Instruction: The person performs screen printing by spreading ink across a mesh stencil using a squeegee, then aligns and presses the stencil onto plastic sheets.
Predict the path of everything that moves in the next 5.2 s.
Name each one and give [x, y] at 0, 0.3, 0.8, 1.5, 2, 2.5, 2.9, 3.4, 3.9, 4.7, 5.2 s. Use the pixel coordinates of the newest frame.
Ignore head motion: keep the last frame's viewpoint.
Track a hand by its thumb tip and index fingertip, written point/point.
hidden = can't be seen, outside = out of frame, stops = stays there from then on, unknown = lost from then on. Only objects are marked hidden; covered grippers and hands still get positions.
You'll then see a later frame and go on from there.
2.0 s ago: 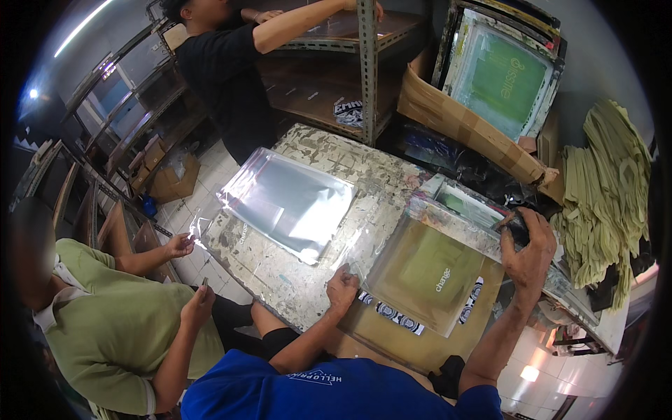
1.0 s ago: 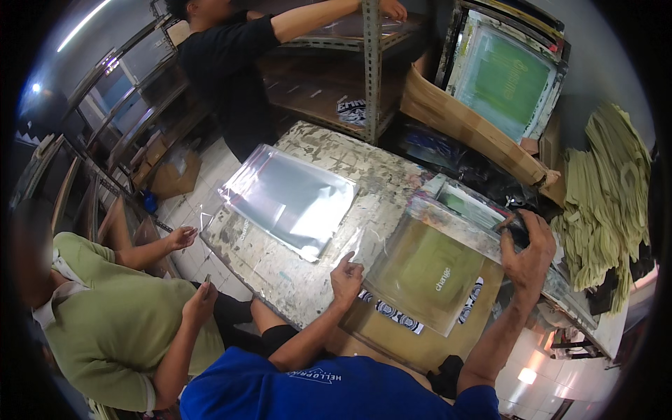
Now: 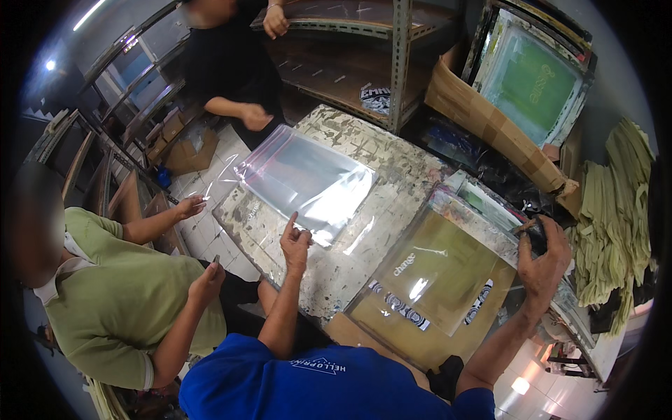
clear plastic bag printed 'change': [370, 247] [335, 248] [290, 205] [294, 213] stops
left hand: [307, 233]/[297, 213] [276, 213]/[264, 195] [253, 184]/[230, 181] [267, 85]/[253, 72] [280, 100]/[267, 92] [285, 90]/[268, 80] [330, 106]/[310, 87] [327, 74]/[304, 61] [281, 41]/[261, 38] [404, 297]/[410, 289] [404, 298]/[407, 295]

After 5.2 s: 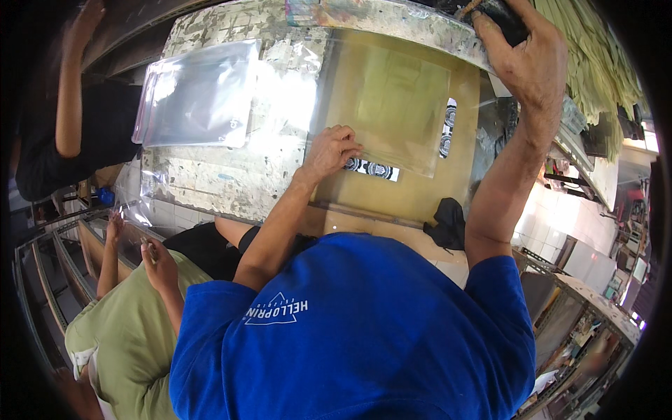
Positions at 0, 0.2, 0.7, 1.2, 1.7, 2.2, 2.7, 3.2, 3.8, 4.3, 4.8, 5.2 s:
green mesh screen printing frame: [420, 19] [418, 16] [418, 20] [416, 21] [415, 23] [413, 26] [410, 64] [406, 93] [405, 89] [402, 87] [408, 92] [400, 85]
small dark squeegee: [497, 18] [499, 19] [504, 23] [505, 25] [506, 25] [499, 30] [451, 101] [426, 58] [404, 143] [401, 140] [414, 65] [411, 102]
clear plastic bag printed 'change': [378, 107] [378, 104] [377, 102] [377, 103] [377, 103] [375, 105] [356, 133] stops
left hand: [357, 154]/[359, 149] [356, 151]/[357, 146] [361, 153]/[362, 133] [360, 156]/[362, 136] [360, 154]/[359, 128] [360, 156]/[358, 130] [358, 136]/[304, 82] [353, 169]/[318, 138] stops
right hand: [484, 18]/outside [484, 18]/[495, 1] [484, 17]/[495, 1] [481, 15]/outside [483, 17]/[493, 1] [473, 23]/[488, 4] [447, 105]/[456, 80] [432, 65]/[430, 51] [413, 147]/[407, 123] [402, 152]/[399, 114] [416, 75]/[413, 47] [414, 107]/[406, 93]

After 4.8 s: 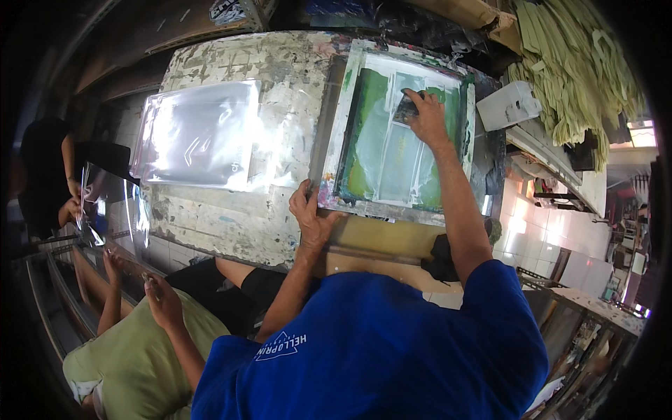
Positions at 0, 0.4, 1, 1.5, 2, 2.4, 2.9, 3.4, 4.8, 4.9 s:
green mesh screen printing frame: [403, 136] [396, 131] [411, 96] [409, 82] [411, 80] [410, 84] [407, 94] [405, 101] [401, 140] [402, 140]
small dark squeegee: [407, 108] [406, 146] [450, 131] [463, 93] [462, 91] [463, 91] [456, 91] [456, 100] [414, 114] [424, 122]
clear plastic bag printed 'change': [363, 193] [363, 193] [363, 193] [359, 159] [373, 175] [275, 151] [194, 179] [196, 198] stops
left hand: [347, 214]/[320, 186] [349, 214]/[321, 187] [309, 164]/[281, 151] [305, 183]/[298, 178] [293, 146]/[293, 140] [199, 170]/[199, 167] [158, 210]/[157, 212] [253, 149]/[234, 133] [349, 213]/[320, 187] [348, 214]/[320, 188]
right hand: [410, 118]/[407, 90] [409, 151]/[401, 138] [436, 135]/[454, 100] [441, 99]/[463, 70] [433, 99]/[458, 70] [433, 99]/[459, 69] [431, 101]/[454, 66] [437, 114]/[456, 88] [416, 122]/[417, 96] [424, 127]/[429, 106]

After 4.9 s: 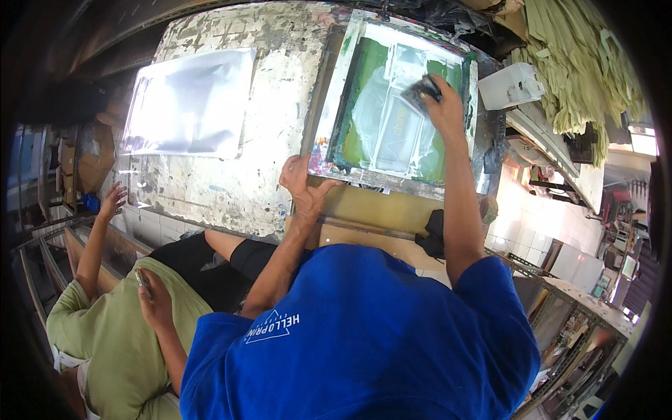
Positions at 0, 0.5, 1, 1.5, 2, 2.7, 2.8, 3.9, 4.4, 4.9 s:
green mesh screen printing frame: [399, 109] [422, 80] [418, 40] [422, 42] [423, 36] [418, 42] [417, 42] [409, 69] [402, 94] [401, 96]
small dark squeegee: [423, 92] [474, 112] [511, 55] [509, 55] [509, 56] [509, 60] [509, 59] [474, 106] [441, 128] [416, 26]
clear plastic bag printed 'change': [383, 133] [383, 133] [367, 120] [363, 122] [312, 123] [252, 168] [246, 168] [165, 151] stops
left hand: [342, 183]/[313, 155] [325, 120]/[280, 86] [287, 143]/[281, 137] [282, 113]/[280, 109] [233, 136]/[218, 130] [186, 156]/[178, 152] [177, 158]/[170, 154] [244, 128]/[225, 105] [347, 178]/[308, 138] [347, 187]/[309, 154]
right hand: [423, 97]/[428, 77] [475, 115]/[485, 91] [506, 62]/[520, 38] [500, 56]/[517, 34] [501, 59]/[513, 34] [504, 61]/[512, 36] [505, 61]/[512, 37] [476, 118]/[488, 89] [449, 135]/[454, 113] [413, 32]/[411, 18]

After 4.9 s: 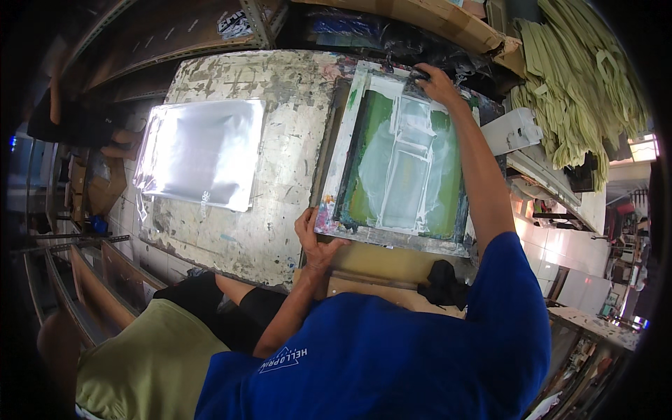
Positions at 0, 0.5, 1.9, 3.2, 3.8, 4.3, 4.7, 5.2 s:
green mesh screen printing frame: [404, 160] [410, 171] [391, 175] stops
small dark squeegee: [419, 76] [472, 113] hidden hidden hidden hidden hidden hidden
stack of clear plastic bags: [200, 152] [200, 152] [201, 155] [196, 155] [219, 213] [247, 223] stops
left hand: [352, 241]/[317, 209] [344, 236]/[307, 208] [220, 223]/[218, 216] [206, 191]/[206, 186] [212, 263]/[211, 260] [217, 254]/[213, 254] [216, 243]/[215, 248] [222, 232]/[219, 240]
right hand: [417, 82]/[415, 67] [465, 121]/[472, 104] [248, 200]/[258, 188] [231, 181]/[232, 182] [256, 191]/[267, 195] [270, 201]/[276, 193] [269, 193]/[274, 190] [268, 201]/[269, 198]

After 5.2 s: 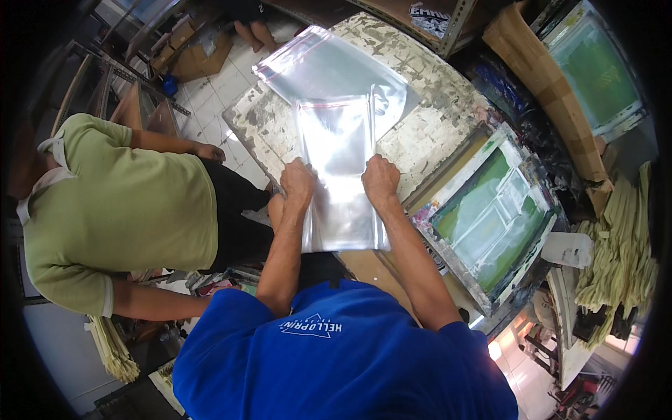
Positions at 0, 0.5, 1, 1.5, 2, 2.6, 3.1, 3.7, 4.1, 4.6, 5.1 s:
stack of clear plastic bags: [339, 173] [337, 108] [330, 126] [348, 131] [351, 136] [345, 130] [350, 131] [352, 130] [352, 132] [352, 131] [328, 129]
left hand: [312, 164]/[302, 169] [289, 161]/[289, 159] [305, 164]/[298, 157] [301, 158]/[297, 153] [305, 162]/[300, 155] [308, 166]/[298, 157] [288, 159]/[281, 142] [297, 150]/[286, 142] [300, 151]/[292, 142] [305, 153]/[299, 144] [289, 138]/[284, 138]
right hand: [372, 169]/[374, 168] [407, 174]/[410, 165] [406, 177]/[411, 162] [413, 175]/[413, 167] [408, 175]/[411, 168] [403, 172]/[407, 164] [403, 167]/[409, 159] [405, 166]/[413, 155] [407, 162]/[416, 152] [407, 168]/[411, 161] [381, 123]/[387, 120]

